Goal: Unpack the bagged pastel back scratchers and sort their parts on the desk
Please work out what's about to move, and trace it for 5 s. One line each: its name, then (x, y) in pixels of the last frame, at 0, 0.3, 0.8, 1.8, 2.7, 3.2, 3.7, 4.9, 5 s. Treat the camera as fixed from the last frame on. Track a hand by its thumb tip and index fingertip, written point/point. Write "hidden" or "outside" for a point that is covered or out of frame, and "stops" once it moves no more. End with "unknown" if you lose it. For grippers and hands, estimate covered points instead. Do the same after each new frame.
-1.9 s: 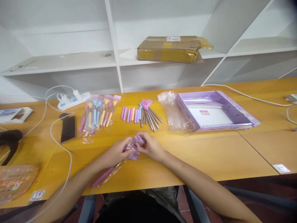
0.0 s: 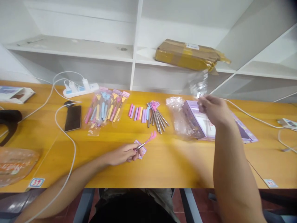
pink back scratcher: (144, 143) (142, 135) (159, 153) (205, 114) (159, 118) (163, 117) (163, 117) hidden hidden
yellow back scratcher: (119, 109) (119, 109) (119, 109) (119, 109) (119, 109) (118, 114) (131, 147) (118, 147) (115, 143)
yellow handle grip: hidden hidden hidden hidden hidden (114, 123) hidden hidden (103, 154)
clear plastic sleeve: (199, 93) (184, 116) (186, 119) hidden hidden hidden hidden hidden hidden
clear plastic sleeve: hidden hidden hidden hidden hidden (119, 114) (134, 148) (120, 149) (119, 143)
pink-purple label card: hidden hidden hidden hidden hidden (127, 96) (155, 129) (155, 130) (149, 138)
left hand: (142, 151)/(143, 156) (139, 145)/(142, 145) (139, 151)/(138, 154) (121, 113)/(123, 110) (130, 111)/(131, 108) (119, 108)/(120, 102) (127, 144)/(135, 141) (134, 144)/(133, 141) (129, 138)/(127, 138)
right hand: (198, 98)/(198, 104) (185, 108)/(189, 105) (139, 150)/(148, 162) (197, 114)/(209, 122) (163, 116)/(162, 111) (172, 124)/(168, 124) (149, 133)/(149, 127) (157, 128)/(154, 133) (151, 134)/(150, 138)

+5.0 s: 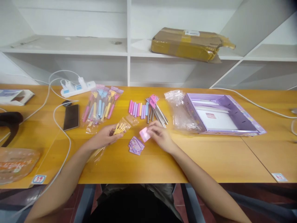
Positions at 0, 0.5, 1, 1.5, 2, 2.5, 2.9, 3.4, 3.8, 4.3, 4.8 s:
yellow back scratcher: (109, 141) (140, 140) (161, 129) (145, 140) (140, 130) (143, 134) (153, 152) (169, 169) (174, 113) (152, 111) (154, 110)
yellow handle grip: (98, 152) (129, 147) (145, 141) (134, 149) (131, 139) (130, 141) (136, 149) (130, 160) (115, 109) (128, 107) (128, 107)
clear plastic sleeve: (111, 141) (145, 133) (199, 99) (185, 87) (188, 110) (182, 110) hidden hidden hidden hidden hidden
pink-purple label card: (145, 134) (137, 145) hidden hidden hidden hidden hidden hidden hidden hidden hidden
left hand: (124, 135)/(123, 135) (133, 155)/(134, 156) (135, 149)/(135, 156) (139, 153)/(140, 157) (132, 141)/(135, 149) (133, 143)/(131, 148) (137, 152)/(131, 150) (122, 160)/(118, 158) (114, 113)/(114, 111) (120, 107)/(120, 104) (110, 103)/(109, 102)
right hand: (147, 130)/(147, 134) (162, 120)/(164, 123) (194, 102)/(193, 107) (180, 96)/(179, 104) (190, 95)/(188, 97) (154, 128)/(155, 123) (138, 144)/(150, 157) (172, 161)/(183, 181) (166, 113)/(174, 120) (152, 110)/(153, 111) (161, 118)/(163, 122)

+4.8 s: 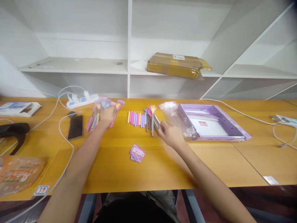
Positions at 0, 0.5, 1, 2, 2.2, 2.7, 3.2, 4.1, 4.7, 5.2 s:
yellow back scratcher: (108, 116) (133, 152) (119, 164) (117, 159) (120, 162) (141, 150) (138, 140) (156, 164) (158, 155) (165, 168)
yellow handle grip: hidden hidden (107, 175) (106, 171) (109, 173) (132, 157) (135, 159) (141, 162) (142, 163) (144, 163)
clear plastic sleeve: (108, 116) (138, 149) (122, 165) (121, 155) (123, 160) (166, 114) (176, 122) (177, 120) hidden hidden
pink-purple label card: hidden (155, 132) (142, 140) (139, 151) hidden hidden hidden hidden hidden hidden
left hand: (113, 113)/(112, 112) (136, 151)/(140, 148) (138, 154)/(140, 143) (133, 147)/(134, 142) (138, 156)/(138, 154) (139, 159)/(140, 163) (135, 147)/(135, 156) (139, 161)/(133, 160) (145, 154)/(140, 155) (142, 160)/(136, 160)
right hand: (160, 126)/(162, 130) (147, 134)/(144, 131) (146, 139)/(148, 133) (143, 146)/(142, 140) (143, 141)/(142, 143) (175, 120)/(172, 125) (178, 109)/(178, 109) (152, 157)/(161, 170) (151, 147)/(150, 160) (159, 155)/(168, 170)

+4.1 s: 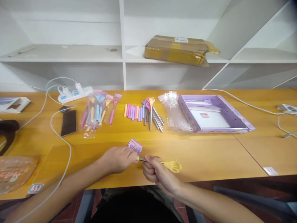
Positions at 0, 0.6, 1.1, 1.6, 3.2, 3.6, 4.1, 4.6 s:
yellow back scratcher: (153, 162) (155, 152) (162, 166) (164, 155) (165, 112) (158, 115) (159, 122) (160, 128)
yellow handle grip: (137, 159) (139, 160) (140, 160) hidden (123, 109) stops
pink handle grip: (112, 116) (112, 116) (112, 116) (112, 116) hidden hidden hidden (108, 121)
left hand: (135, 158)/(129, 156) (142, 150)/(136, 152) (138, 158)/(132, 157) (144, 153)/(140, 155) (120, 111)/(122, 106) (123, 112)/(123, 110) (119, 109)/(120, 107) (112, 109)/(112, 105)
right hand: (148, 154)/(158, 167) (147, 144)/(147, 157) (156, 152)/(165, 167) (147, 147)/(150, 162) (160, 114)/(165, 115) (157, 113)/(156, 108) (156, 112)/(156, 110) (169, 109)/(169, 117)

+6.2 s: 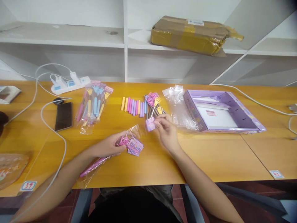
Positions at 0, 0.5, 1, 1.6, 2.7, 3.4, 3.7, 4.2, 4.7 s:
pink back scratcher: (105, 158) (115, 158) (136, 149) (133, 138) (173, 156) (158, 115) (156, 114) (157, 119) (157, 119)
pink handle grip: (91, 168) (104, 169) (125, 155) hidden (125, 146) (117, 102) (121, 103) stops
clear plastic sleeve: (109, 157) (121, 153) (215, 95) (181, 105) (183, 109) hidden hidden hidden hidden
pink-purple label card: (151, 125) (135, 146) hidden hidden hidden hidden hidden hidden hidden
pink-purple label card: (109, 90) (109, 90) (109, 90) (109, 90) (109, 90) (109, 90) (109, 90) (107, 89) (118, 90)
left hand: (128, 148)/(134, 135) (133, 158)/(135, 152) (133, 164)/(137, 162) (131, 143)/(132, 149) (121, 143)/(121, 144) (117, 106)/(117, 102) (114, 107)/(116, 104) (105, 102)/(103, 96) (113, 98)/(111, 97)
right hand: (153, 122)/(152, 125) (146, 125)/(144, 130) (201, 107)/(197, 111) (186, 100)/(190, 94) (173, 151)/(181, 164) (158, 113)/(158, 114) (154, 112)/(155, 112) (165, 116)/(168, 122) (171, 115)/(176, 123)

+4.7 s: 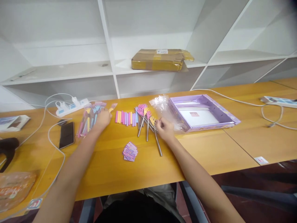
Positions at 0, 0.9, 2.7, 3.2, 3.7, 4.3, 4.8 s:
yellow back scratcher: (102, 121) (116, 157) (124, 142) (122, 137) (119, 136) (120, 135) (135, 157)
clear plastic sleeve: (104, 119) (116, 155) (126, 110) (167, 101) (157, 115) stops
pink-purple label card: (113, 107) (135, 142) (138, 174) (138, 174) (138, 174) (143, 179) hidden
left hand: (110, 113)/(108, 113) (128, 152)/(133, 144) (128, 150)/(128, 155) (124, 144)/(122, 151) (122, 142)/(117, 149) (122, 141)/(117, 148) (129, 156)/(128, 158)
right hand: (157, 121)/(162, 127) (140, 139)/(138, 141) (150, 111)/(148, 115) (172, 94)/(176, 99) (170, 102)/(176, 97) (150, 187)/(139, 187) (128, 157)/(137, 164)

